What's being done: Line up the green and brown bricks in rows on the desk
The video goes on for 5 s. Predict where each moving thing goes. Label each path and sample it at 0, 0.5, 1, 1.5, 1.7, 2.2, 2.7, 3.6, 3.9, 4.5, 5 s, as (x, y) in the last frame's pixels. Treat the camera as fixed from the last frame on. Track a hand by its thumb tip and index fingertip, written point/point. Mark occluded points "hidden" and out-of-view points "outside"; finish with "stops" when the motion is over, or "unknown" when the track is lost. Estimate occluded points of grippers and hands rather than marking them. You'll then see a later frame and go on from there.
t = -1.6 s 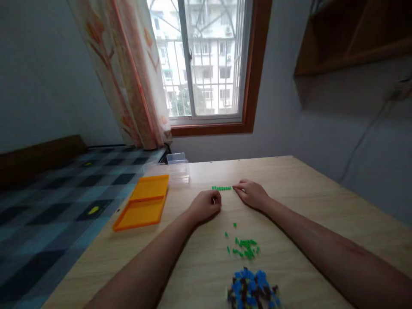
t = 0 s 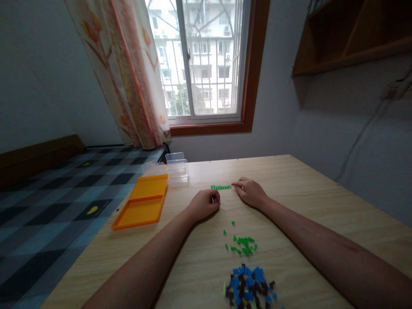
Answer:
small green brick: (233, 223) (233, 223) (233, 223) (233, 223) (233, 223) (233, 223) (233, 223) (235, 221) (235, 224) (234, 215) (231, 213)
left hand: (216, 205)/(218, 205) (216, 205)/(218, 206) (215, 206)/(217, 206) (214, 207)/(216, 207) (215, 206)/(217, 207) (224, 213)/(218, 212) (227, 201)/(218, 212) (232, 225)/(236, 222) (231, 227)/(235, 225) (232, 214)/(235, 216) (229, 213)/(232, 214)
right hand: (235, 186)/(231, 187) (235, 217)/(234, 215) (231, 202)/(233, 204) (231, 202)/(233, 204) (231, 202)/(232, 203) (237, 222)/(234, 220) (241, 191)/(237, 197) (249, 228)/(244, 226) (248, 231)/(243, 228) (244, 235)/(237, 237) (246, 231)/(238, 237)

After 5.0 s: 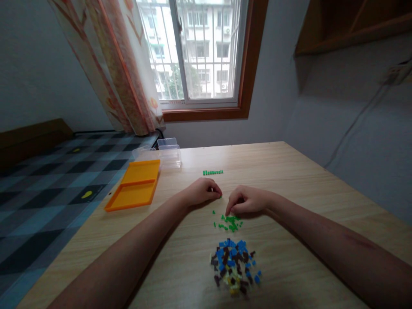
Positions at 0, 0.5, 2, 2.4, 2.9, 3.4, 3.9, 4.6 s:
small green brick: (227, 216) (226, 217) (224, 206) stops
small green brick: hidden hidden (221, 226) (219, 217) (217, 199) (217, 197) (218, 196) (220, 195)
left hand: (219, 196)/(222, 197) (219, 196)/(221, 196) (220, 228)/(213, 211) (217, 218)/(212, 207) (217, 199)/(215, 200) (217, 197)/(216, 196) (218, 196)/(218, 198) (220, 194)/(221, 196)
right hand: (234, 212)/(227, 217) (235, 213)/(226, 217) (232, 199)/(230, 203) (233, 199)/(230, 203) (233, 199)/(231, 204) (230, 196)/(225, 197) (228, 200)/(225, 201) (237, 214)/(235, 213)

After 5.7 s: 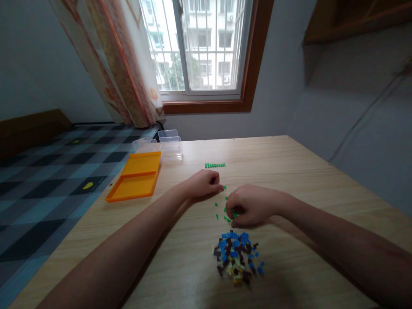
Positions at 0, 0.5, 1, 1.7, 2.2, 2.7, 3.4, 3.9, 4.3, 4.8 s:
small green brick: hidden hidden (231, 214) (233, 198) (229, 194) stops
left hand: (223, 188)/(213, 187) (222, 188)/(214, 188) (223, 188)/(214, 188) (222, 188)/(213, 189) (227, 196)/(215, 192) (228, 189)/(215, 192) (226, 184)/(216, 191) stops
right hand: (236, 225)/(234, 222) (235, 211)/(234, 212) (236, 214)/(231, 219) (239, 197)/(234, 201) (236, 189)/(234, 190) (241, 220)/(237, 222) (240, 217)/(232, 218) (240, 204)/(237, 205) (242, 215)/(237, 220) (239, 220)/(233, 224)

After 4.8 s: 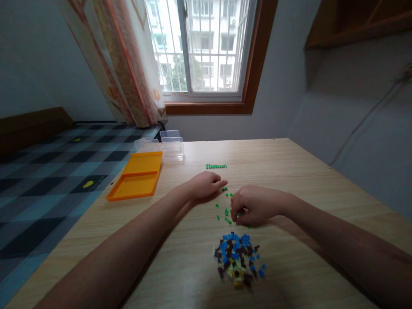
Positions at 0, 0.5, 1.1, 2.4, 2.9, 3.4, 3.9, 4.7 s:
small green brick: (226, 189) (226, 189) (226, 189) (226, 189) (226, 189) (226, 189) (225, 190) (229, 166)
small green brick: (234, 221) (237, 191) (234, 186) (229, 167) stops
left hand: (227, 183)/(216, 192) (222, 183)/(215, 191) (217, 183)/(212, 190) (218, 183)/(213, 190) (218, 184)/(212, 190) (218, 183)/(213, 190) (219, 189)/(219, 189) (220, 189)/(221, 190)
right hand: (240, 221)/(234, 226) (240, 192)/(237, 193) (237, 187)/(237, 191) (232, 167)/(229, 168) (231, 167)/(227, 168) (230, 168)/(226, 169) (228, 191)/(225, 190) (232, 167)/(229, 168)

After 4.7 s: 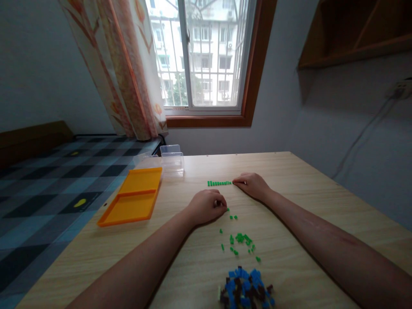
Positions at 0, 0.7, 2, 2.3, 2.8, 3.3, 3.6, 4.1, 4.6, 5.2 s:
small green brick: (231, 218) (231, 218) (231, 218) (231, 218) (231, 218) (238, 194) (241, 184) (238, 182) stops
small green brick: (228, 209) (228, 209) (235, 182) stops
right hand: (236, 183)/(233, 184) (236, 183)/(234, 184) (238, 183)/(235, 185) (239, 183)/(236, 185) (234, 211)/(232, 211) (240, 194)/(239, 196) (242, 182)/(241, 184) (240, 183)/(238, 185) (241, 183)/(238, 184) (240, 213)/(235, 214)

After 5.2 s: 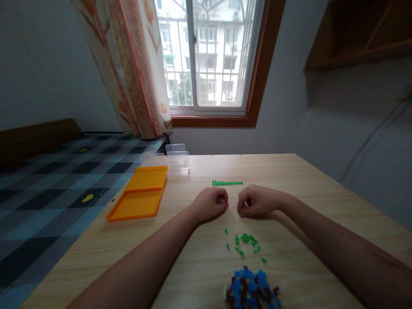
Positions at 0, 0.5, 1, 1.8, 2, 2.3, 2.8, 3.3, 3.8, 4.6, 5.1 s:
small green brick: (240, 215) (246, 183) stops
small green brick: hidden hidden hidden hidden hidden hidden hidden (237, 238) (235, 237) (235, 218) (235, 219)
left hand: (224, 205)/(226, 206) (224, 204)/(226, 206) (224, 205)/(226, 207) (224, 205)/(226, 206) (225, 205)/(227, 207) (228, 212)/(227, 210) (226, 229)/(226, 224) (225, 231)/(228, 226) (224, 227)/(228, 227) (229, 218)/(224, 218) (234, 214)/(224, 215)
right hand: (245, 213)/(240, 214) (247, 183)/(246, 183) (247, 182)/(245, 183) (247, 181)/(246, 181) (247, 181)/(246, 181) (251, 177)/(249, 179) (251, 193)/(246, 190) (245, 223)/(240, 226) (243, 237)/(238, 240) (245, 213)/(235, 220) (248, 244)/(237, 241)

